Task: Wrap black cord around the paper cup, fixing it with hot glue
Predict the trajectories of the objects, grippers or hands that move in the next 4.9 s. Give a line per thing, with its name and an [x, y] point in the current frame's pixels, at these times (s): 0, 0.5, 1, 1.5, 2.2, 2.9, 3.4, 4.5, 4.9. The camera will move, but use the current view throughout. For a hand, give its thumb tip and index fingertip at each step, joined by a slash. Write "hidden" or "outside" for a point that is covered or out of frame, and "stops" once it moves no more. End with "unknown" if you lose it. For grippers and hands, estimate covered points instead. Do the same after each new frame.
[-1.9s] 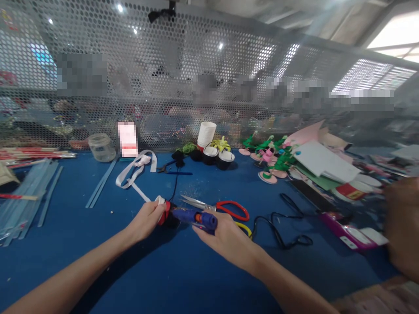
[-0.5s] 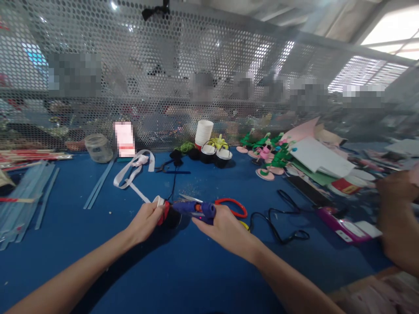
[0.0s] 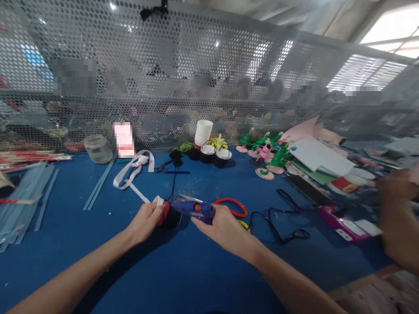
paper cup wrapped in black cord: [168, 215] [166, 214] [165, 212] [167, 215] [169, 215] [169, 211] [170, 212] [171, 214] [176, 220]
blue hot glue gun: [198, 210] [196, 216] [194, 221] [198, 210] [199, 203] [208, 187] [212, 178] [217, 181] [217, 181]
black wrapping cord: [175, 178] [175, 178] [175, 178] [175, 178] [175, 178] [175, 178] [175, 178] [183, 183] [181, 183]
left hand: [164, 204]/[159, 217] [165, 204]/[160, 217] [164, 203]/[160, 216] [165, 204]/[159, 218] [165, 206]/[160, 221] [165, 204]/[157, 217] [165, 205]/[157, 220] [166, 205]/[168, 210] [171, 215]/[168, 225]
right hand: [196, 216]/[195, 221] [197, 222]/[195, 226] [196, 227]/[196, 234] [196, 219]/[197, 222] [195, 212]/[202, 215] [205, 193]/[210, 198] [209, 175]/[215, 186] [181, 175]/[185, 182] [177, 180]/[184, 187]

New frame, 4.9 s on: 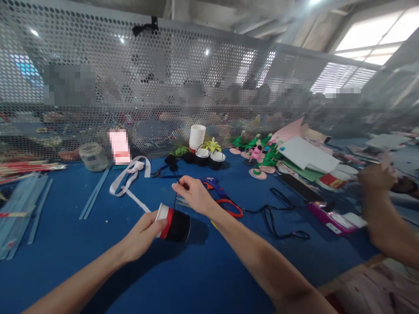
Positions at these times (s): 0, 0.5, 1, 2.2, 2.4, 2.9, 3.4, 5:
paper cup wrapped in black cord: [174, 224] [172, 222] [171, 222] [175, 216] [176, 216] [178, 212] [179, 213] [176, 232]
black wrapping cord: [177, 187] [173, 189] [170, 192] [175, 188] stops
left hand: [168, 219]/[165, 229] [165, 219]/[159, 233] [165, 216]/[163, 227] [124, 217]/[127, 216] [104, 218]/[116, 218] [108, 210]/[112, 215] [145, 186]/[147, 193] [176, 220]/[169, 235]
right hand: [173, 184]/[180, 191] [168, 192]/[176, 199] [164, 200]/[175, 207] [184, 214]/[180, 207] [186, 214]/[180, 208] [188, 211]/[181, 205] [185, 220]/[185, 202] [210, 184]/[213, 178]

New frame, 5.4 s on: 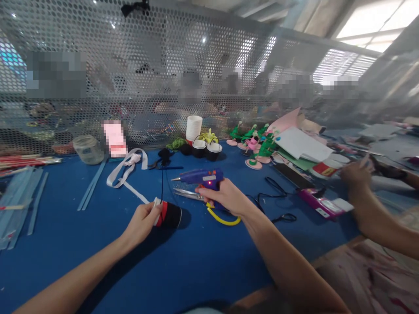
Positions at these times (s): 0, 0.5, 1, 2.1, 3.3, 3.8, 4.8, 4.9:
blue hot glue gun: [204, 178] [193, 208] [192, 216] [193, 216] [195, 209] [196, 205] stops
right hand: [199, 189]/[199, 191] [193, 216]/[194, 219] [194, 220]/[198, 225] [195, 223]/[198, 227] [196, 216]/[200, 222] stops

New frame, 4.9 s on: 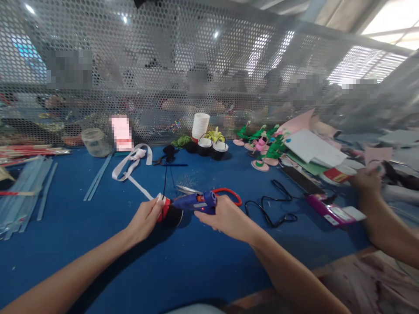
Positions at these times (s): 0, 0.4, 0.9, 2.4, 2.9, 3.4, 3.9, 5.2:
blue hot glue gun: [200, 201] [200, 200] [199, 206] [199, 200] [202, 191] [212, 168] [212, 176] [212, 176]
black wrapping cord: [166, 175] [166, 175] [166, 175] [166, 175] [166, 175] [166, 175] [166, 175] [182, 184]
right hand: [197, 211]/[202, 216] [198, 210]/[201, 214] [198, 215]/[203, 219] [198, 209]/[203, 215] [198, 204]/[200, 209] [207, 173]/[210, 178] [185, 176]/[192, 187] [179, 177]/[184, 181]

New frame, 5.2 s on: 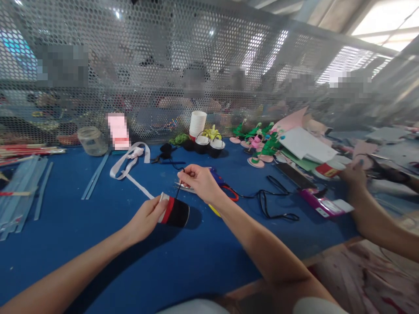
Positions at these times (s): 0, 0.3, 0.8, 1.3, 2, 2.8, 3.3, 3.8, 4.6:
blue hot glue gun: [215, 175] [215, 175] [215, 175] [215, 175] [215, 175] [215, 175] [215, 175] [215, 175] [211, 187]
black wrapping cord: [181, 181] [180, 182] [176, 181] [171, 183] [170, 180] [168, 176] stops
left hand: [170, 199]/[169, 212] [169, 201]/[169, 214] [167, 203]/[167, 217] [164, 203]/[164, 218] [163, 200]/[161, 213] [166, 197]/[170, 207] [177, 207]/[172, 218] [174, 200]/[174, 211] [172, 198]/[169, 212]
right hand: [177, 173]/[183, 177] [176, 176]/[181, 180] [173, 182]/[178, 187] [168, 191]/[173, 196] [181, 199]/[183, 201] [179, 210]/[178, 192] [182, 209]/[166, 201] [233, 149]/[224, 160] [202, 192]/[203, 194]

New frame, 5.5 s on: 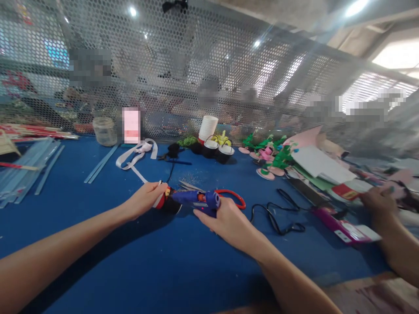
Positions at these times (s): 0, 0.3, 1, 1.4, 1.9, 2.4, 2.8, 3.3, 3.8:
blue hot glue gun: [201, 200] [200, 202] [198, 207] [203, 198] [203, 202] [204, 195] [205, 193] stops
right hand: [199, 208]/[199, 211] [201, 211]/[200, 214] [201, 214]/[203, 218] [203, 207]/[204, 212] [202, 211]/[204, 215] [203, 206]/[206, 213] [203, 204]/[208, 212] [202, 204]/[211, 214] [203, 203]/[213, 214]

